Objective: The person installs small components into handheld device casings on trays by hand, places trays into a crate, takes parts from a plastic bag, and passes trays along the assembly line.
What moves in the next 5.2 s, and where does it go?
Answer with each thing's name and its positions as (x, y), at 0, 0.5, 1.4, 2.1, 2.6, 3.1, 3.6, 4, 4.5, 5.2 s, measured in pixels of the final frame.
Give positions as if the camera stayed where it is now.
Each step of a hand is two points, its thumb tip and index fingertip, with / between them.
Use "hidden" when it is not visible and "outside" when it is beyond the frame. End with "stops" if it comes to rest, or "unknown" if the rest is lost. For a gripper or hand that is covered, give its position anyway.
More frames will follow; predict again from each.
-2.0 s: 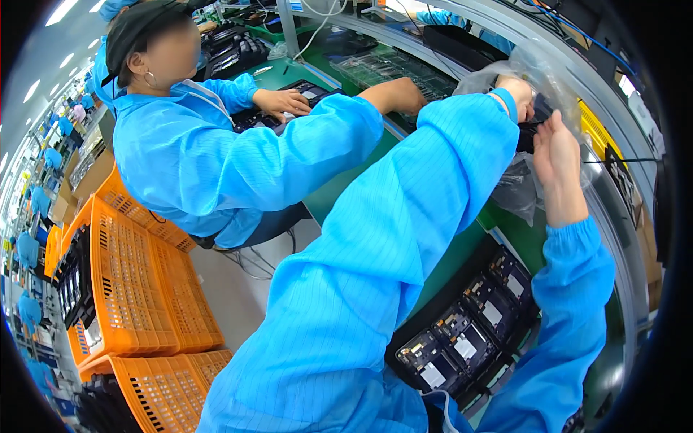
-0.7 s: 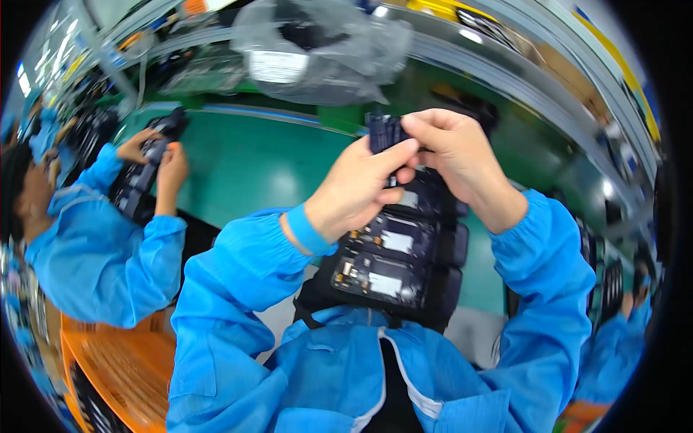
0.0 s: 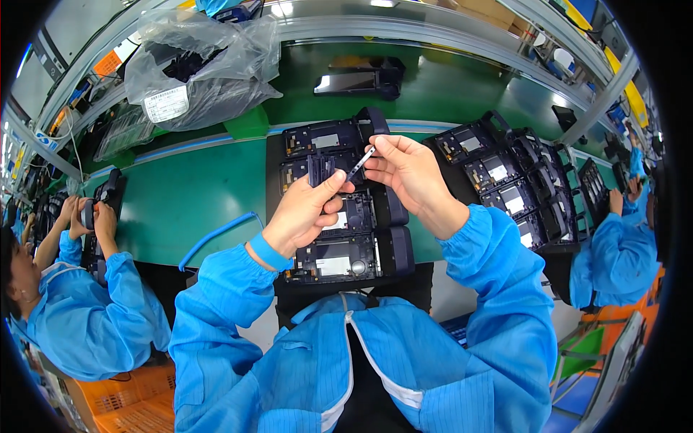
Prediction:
bunch of thin black plastic strips: (321, 171) (327, 175) (323, 136) (319, 143) (319, 149) (321, 136) (341, 135) (321, 131) (327, 113) (326, 152)
thin black plastic strip: (361, 163) (357, 163) (382, 117) hidden hidden hidden hidden hidden hidden hidden
thin black plastic strip: hidden hidden hidden hidden hidden hidden hidden (363, 125) (363, 136) (392, 156)
dark handheld device casing: (298, 175) (298, 175) (298, 175) (298, 175) (298, 175) (298, 175) (298, 175) (298, 175) (298, 175) (345, 169)
left hand: (339, 171)/(343, 178) (353, 185)/(351, 183) (326, 149)/(321, 127) (326, 156)/(323, 142) (326, 159)/(321, 147) (334, 149)/(331, 132) (359, 144)/(363, 148) (343, 133)/(348, 137) (352, 123)/(350, 124) (337, 201)/(327, 180)
right hand: (379, 140)/(370, 143) (374, 158)/(362, 159) (384, 109)/(381, 115) (367, 127)/(362, 125) (351, 125)/(354, 127) (380, 115)/(376, 106) (356, 117)/(351, 119) (388, 106)/(383, 108) (377, 139)/(372, 133) (393, 147)/(390, 153)

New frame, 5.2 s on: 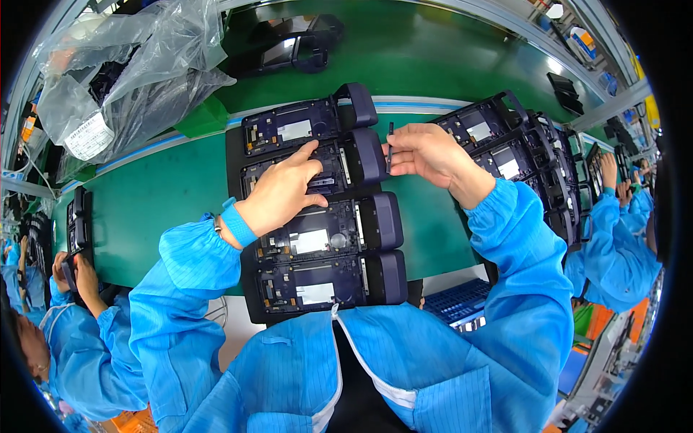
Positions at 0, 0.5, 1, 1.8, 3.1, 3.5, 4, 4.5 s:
bunch of thin black plastic strips: (305, 150) (306, 180) (308, 185) (315, 164) (330, 232) (322, 234) (323, 237) (320, 227)
thin black plastic strip: hidden hidden hidden (341, 161) (422, 176) hidden hidden hidden
dark handheld device casing: (330, 169) (327, 164) (327, 169) (305, 171) stops
dark handheld device casing: (327, 228) (327, 228) (327, 228) (327, 228) (341, 215) stops
left hand: (322, 204)/(310, 178) (319, 199)/(308, 180) (322, 201)/(320, 175) (349, 181)/(355, 176) (332, 249)/(328, 229) (332, 249)/(323, 233) (334, 250)/(328, 233) (335, 235)/(326, 217)
right hand: (392, 137)/(386, 142) (368, 152)/(359, 154) (349, 155)/(350, 152) (353, 157)/(347, 149) (425, 166)/(420, 172) (371, 199)/(367, 194) (360, 207)/(367, 195) (400, 169)/(398, 155)

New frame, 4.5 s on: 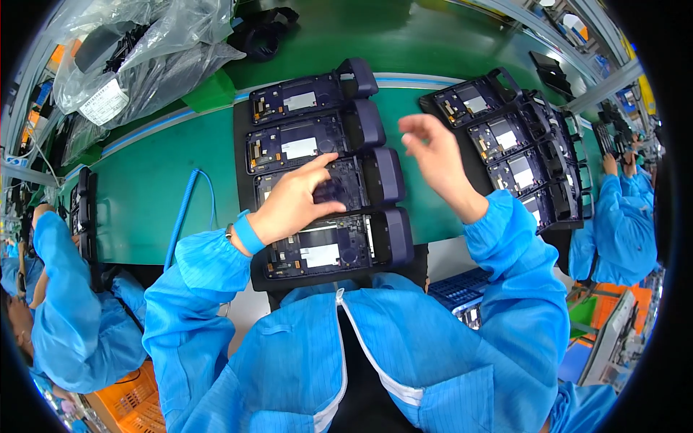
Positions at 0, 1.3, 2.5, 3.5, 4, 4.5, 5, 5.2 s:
bunch of thin black plastic strips: (324, 194) (314, 171) (346, 255) (334, 256) (343, 253) (204, 108) (223, 100) (234, 99)
thin black plastic strip: hidden (365, 158) (414, 209) hidden hidden hidden hidden hidden
dark handheld device casing: (312, 139) (312, 139) (312, 139) (312, 139) (312, 139) (309, 135) (321, 135) (334, 141)
dark handheld device casing: (341, 184) (322, 183) (322, 183) (322, 183) (322, 183) (309, 168) (339, 164) (351, 170)
dark handheld device casing: (336, 245) (336, 245) (345, 236) (348, 238) (345, 235) (317, 215) (360, 204) (372, 209)
black foam tray: (317, 168) (317, 168) (317, 168) (317, 168) (317, 168) (310, 173) (330, 171) (341, 176)
left hand: (338, 202)/(329, 184) (349, 178)/(342, 168) (341, 269)/(335, 251) (345, 273)/(337, 252) (347, 267)/(332, 249) (221, 107)/(217, 115) (237, 105)/(236, 106) (248, 103)/(248, 100)
right hand: (400, 138)/(397, 125) (380, 157)/(373, 157) (422, 197)/(416, 203) (369, 228)/(371, 219) (419, 253)/(411, 248) (356, 236)/(351, 228) (403, 216)/(406, 206) (414, 218)/(416, 208)

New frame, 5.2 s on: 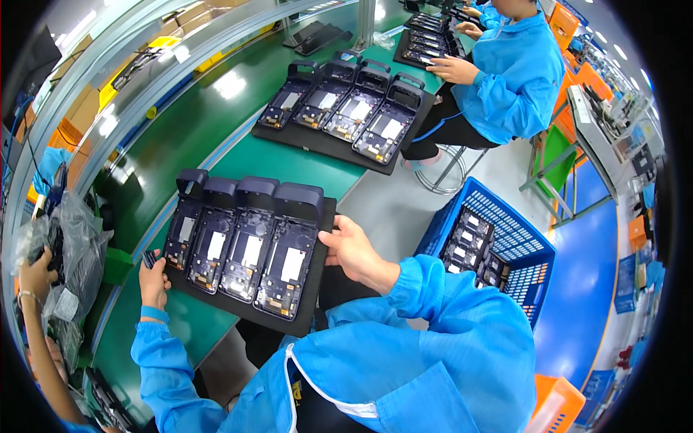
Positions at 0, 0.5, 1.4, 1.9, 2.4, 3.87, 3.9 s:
bunch of thin black plastic strips: (149, 260) (124, 238) (134, 201) (397, 135) (444, 172) (434, 194) (433, 194)
dark handheld device casing: (186, 222) (164, 203) (195, 170) (436, 152) (469, 191) (441, 215) (441, 215)
dark handheld device casing: (215, 237) (190, 220) (236, 204) (455, 193) (468, 217) (435, 233) (435, 232)
dark handheld device casing: (250, 241) (219, 229) (285, 224) (486, 226) (478, 241) (435, 249) (435, 249)
dark handheld device casing: (290, 253) (250, 243) (329, 244) (507, 259) (483, 266) (428, 265) (428, 264)
black foam tray: (244, 253) (219, 236) (277, 236) (468, 221) (469, 230) (433, 238) (433, 238)
left hand: (159, 255)/(159, 252) (134, 242)/(135, 249) (150, 206)/(146, 212) (407, 156)/(400, 156) (446, 178)/(441, 175) (432, 195)/(434, 193) (432, 194)/(433, 192)
right hand: (320, 231)/(318, 222) (289, 212)/(298, 201) (383, 225)/(390, 204) (516, 263)/(516, 255) (483, 277)/(488, 277) (421, 283)/(419, 283) (421, 282)/(419, 283)

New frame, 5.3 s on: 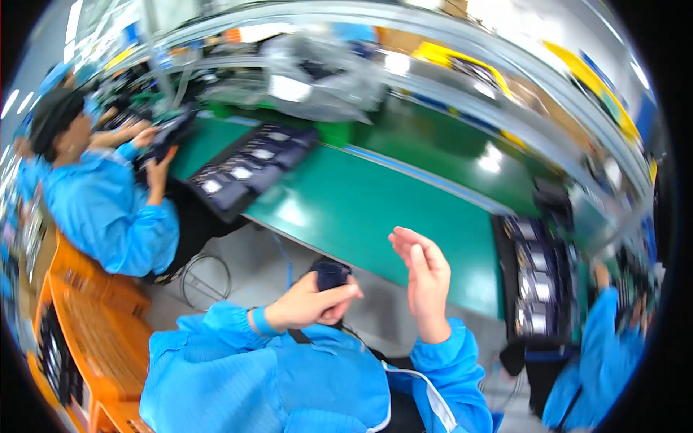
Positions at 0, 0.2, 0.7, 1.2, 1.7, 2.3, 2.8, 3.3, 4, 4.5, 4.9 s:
bunch of thin black plastic strips: (331, 276) (243, 256) (281, 212) (314, 241) (356, 276) (358, 244) (404, 198) (397, 200) (447, 199) (464, 129) hidden
thin black plastic strip: hidden hidden hidden hidden hidden hidden (426, 189) (421, 203) (489, 191) (519, 185) (515, 177)
black foam tray: (247, 168) (247, 168) (312, 172) (354, 197) (387, 203) (431, 210) (434, 202) stops
dark handheld device casing: (284, 137) (284, 137) (341, 137) (370, 145) (400, 154) (432, 155) (430, 148) (430, 148) (430, 148) (430, 148) (457, 164)
dark handheld device casing: (265, 155) (265, 155) (330, 157) (366, 168) (402, 180) (443, 185) (431, 193) stops
left hand: (354, 288)/(356, 298) (264, 248)/(269, 246) (296, 214)/(296, 224) (311, 232)/(318, 231) (376, 280)/(380, 285) (377, 245)/(381, 252) (417, 194)/(427, 199) (413, 195)/(421, 201) (447, 207)/(442, 198) (473, 138)/(464, 145) (472, 192)/(469, 177)
right hand: (415, 246)/(405, 233) (385, 204)/(379, 204) (395, 178)/(387, 176) (384, 193)/(375, 192) (441, 198)/(440, 199) (498, 206)/(494, 205) (495, 173)/(489, 170) (432, 181)/(425, 185) (464, 198)/(462, 192) (520, 170)/(518, 174) (507, 171)/(504, 175)

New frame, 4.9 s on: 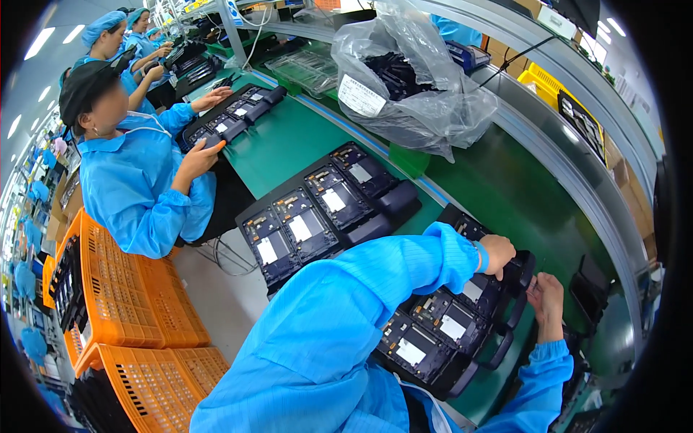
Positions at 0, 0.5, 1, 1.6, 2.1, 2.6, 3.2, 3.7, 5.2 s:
bunch of thin black plastic strips: hidden hidden hidden (472, 243) (472, 243) (472, 244) (473, 243) (488, 239) (448, 264)
thin black plastic strip: hidden hidden hidden hidden hidden hidden hidden (496, 249) (502, 281)
dark handheld device casing: (500, 251) (508, 256) (516, 263) (491, 239) (491, 238) (491, 239) (488, 241) (481, 231) (481, 231)
dark handheld device casing: (479, 292) (479, 292) (479, 292) (479, 292) (479, 292) (479, 292) (479, 292) (479, 292) (466, 268)
left hand: (499, 277)/(505, 258) (501, 284)/(509, 266) (501, 294)/(512, 278) (472, 260)/(476, 241) (473, 259)/(475, 242) (473, 259)/(476, 242) (471, 258)/(475, 240) (495, 265)/(494, 268) (444, 280)/(451, 259)
right hand: (544, 273)/(538, 275) (549, 273)/(544, 276) (554, 282)/(549, 284) (505, 257)/(501, 254) (490, 247)/(487, 247) (490, 241)/(487, 243) (496, 246)/(489, 245) (505, 250)/(497, 254) (505, 279)/(500, 277)

